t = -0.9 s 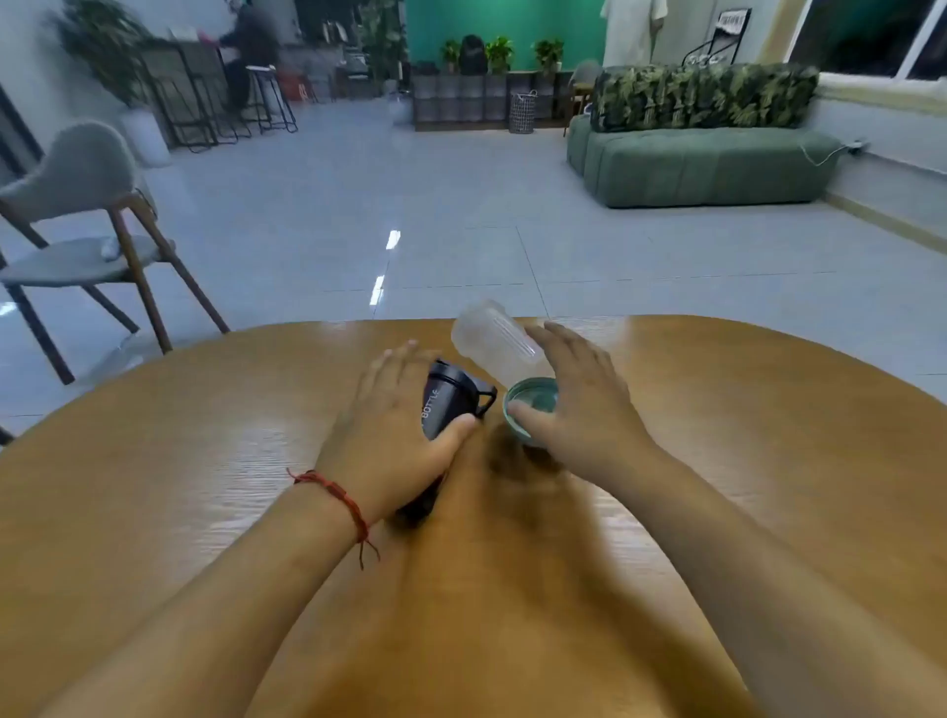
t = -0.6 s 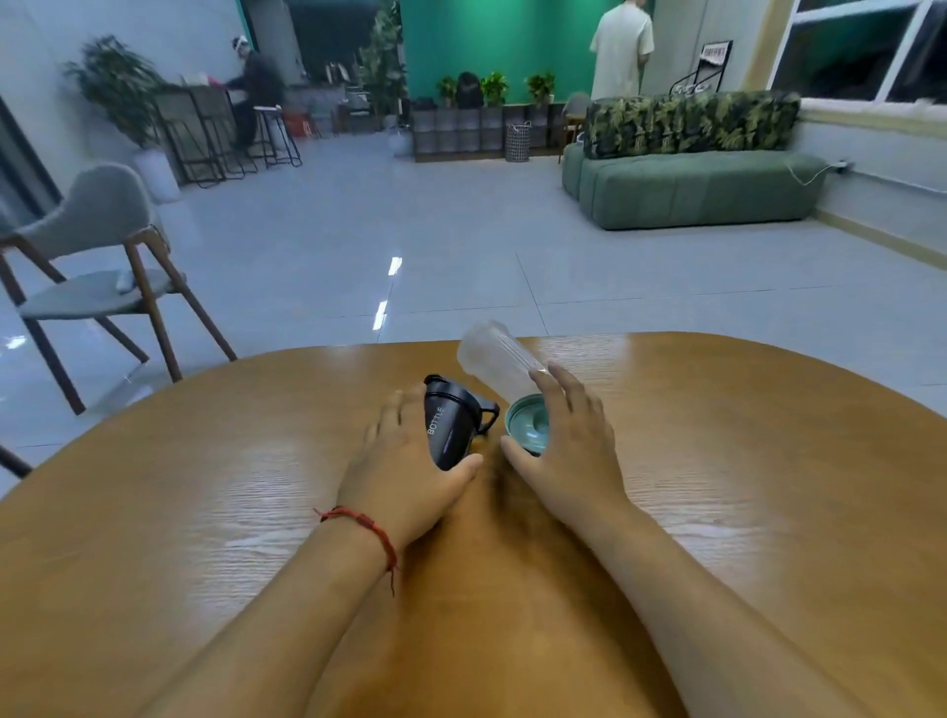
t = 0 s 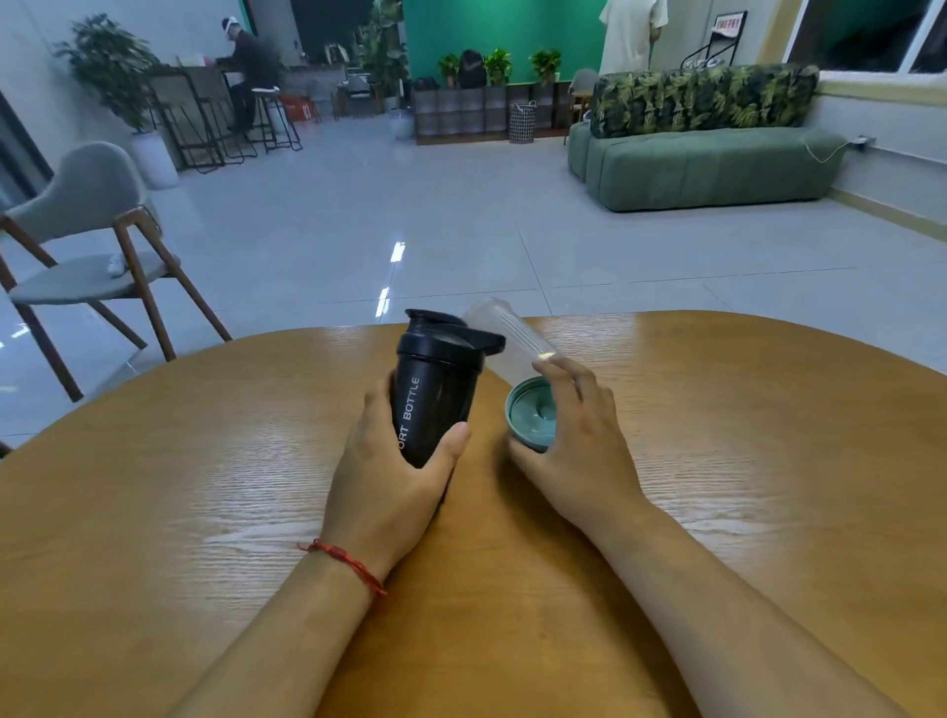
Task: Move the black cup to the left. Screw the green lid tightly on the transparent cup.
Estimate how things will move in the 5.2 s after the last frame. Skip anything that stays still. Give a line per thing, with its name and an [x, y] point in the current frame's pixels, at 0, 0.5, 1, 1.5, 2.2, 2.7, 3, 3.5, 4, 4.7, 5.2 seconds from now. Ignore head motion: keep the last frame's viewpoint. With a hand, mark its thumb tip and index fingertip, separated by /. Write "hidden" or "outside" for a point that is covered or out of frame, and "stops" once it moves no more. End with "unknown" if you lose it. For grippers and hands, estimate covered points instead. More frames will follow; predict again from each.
black shaker cup: [434, 400] [303, 360] [193, 339] [203, 339] stops
transparent cup: [511, 340] [511, 340] [511, 340] [511, 340] [511, 340] [513, 340] [520, 350] [473, 389] [513, 416] [496, 413] [475, 416]
green lid: [537, 412] [440, 407] [350, 397] [372, 398] [569, 399] [609, 387] [619, 386] [613, 361] [603, 354] [579, 374] [561, 396]
left hand: [462, 428]/[408, 373] [348, 387]/[280, 348] [238, 352]/[168, 332] [252, 390]/[181, 370] [496, 389]/[441, 370] [550, 332]/[467, 337] [551, 372]/[487, 341] [458, 452]/[460, 390] [468, 445]/[486, 411] [446, 423]/[473, 406] [426, 399]/[464, 408]
right hand: [508, 440]/[538, 362] [404, 437]/[441, 363] [320, 423]/[356, 352] [339, 424]/[377, 354] [530, 430]/[592, 355] [582, 380]/[619, 354] [612, 364]/[623, 355] [644, 341]/[626, 351] [630, 352]/[607, 344] [583, 389]/[564, 351] [561, 429]/[541, 373]

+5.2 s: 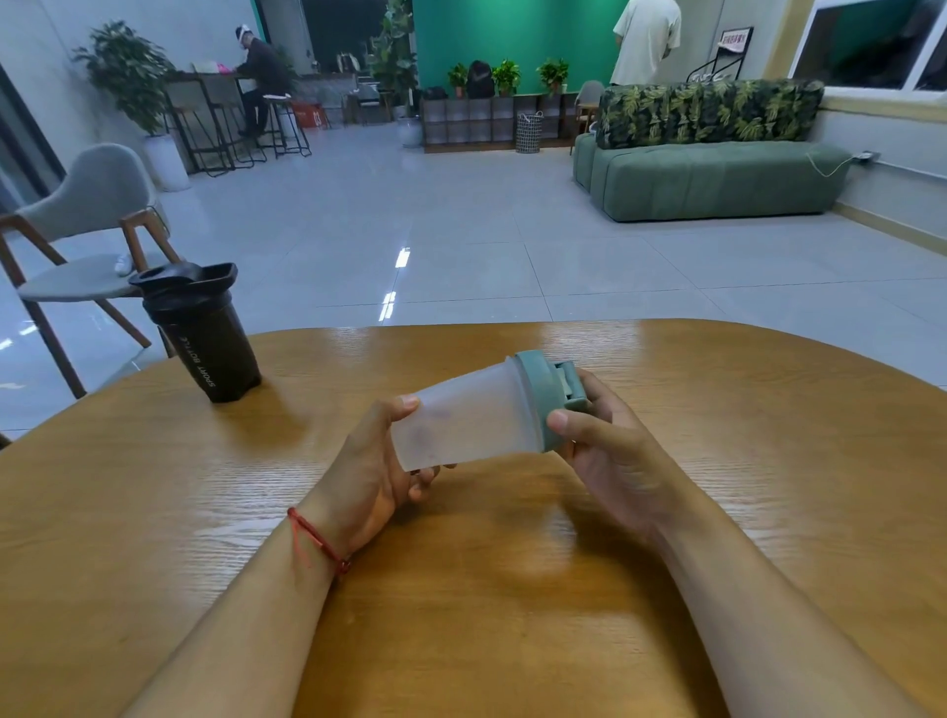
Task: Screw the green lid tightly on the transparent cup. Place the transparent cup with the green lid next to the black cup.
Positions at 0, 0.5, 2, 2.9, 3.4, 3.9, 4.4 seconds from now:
transparent cup: [465, 416] [486, 430] [454, 416] [473, 417] [469, 445] [439, 381] [313, 324]
green lid: [549, 398] [568, 423] [541, 417] [561, 418] [546, 441] [510, 339] [312, 269]
left hand: [416, 397]/[455, 408] [456, 479]/[456, 402] [418, 396]/[437, 392] [433, 408]/[440, 382] [422, 388]/[444, 437] [377, 363]/[424, 375] [197, 378]/[131, 356]
right hand: [547, 430]/[531, 375] [565, 383]/[532, 390] [526, 427]/[531, 378] [544, 400]/[533, 385] [517, 442]/[527, 379] [448, 409]/[491, 338] [268, 341]/[324, 289]

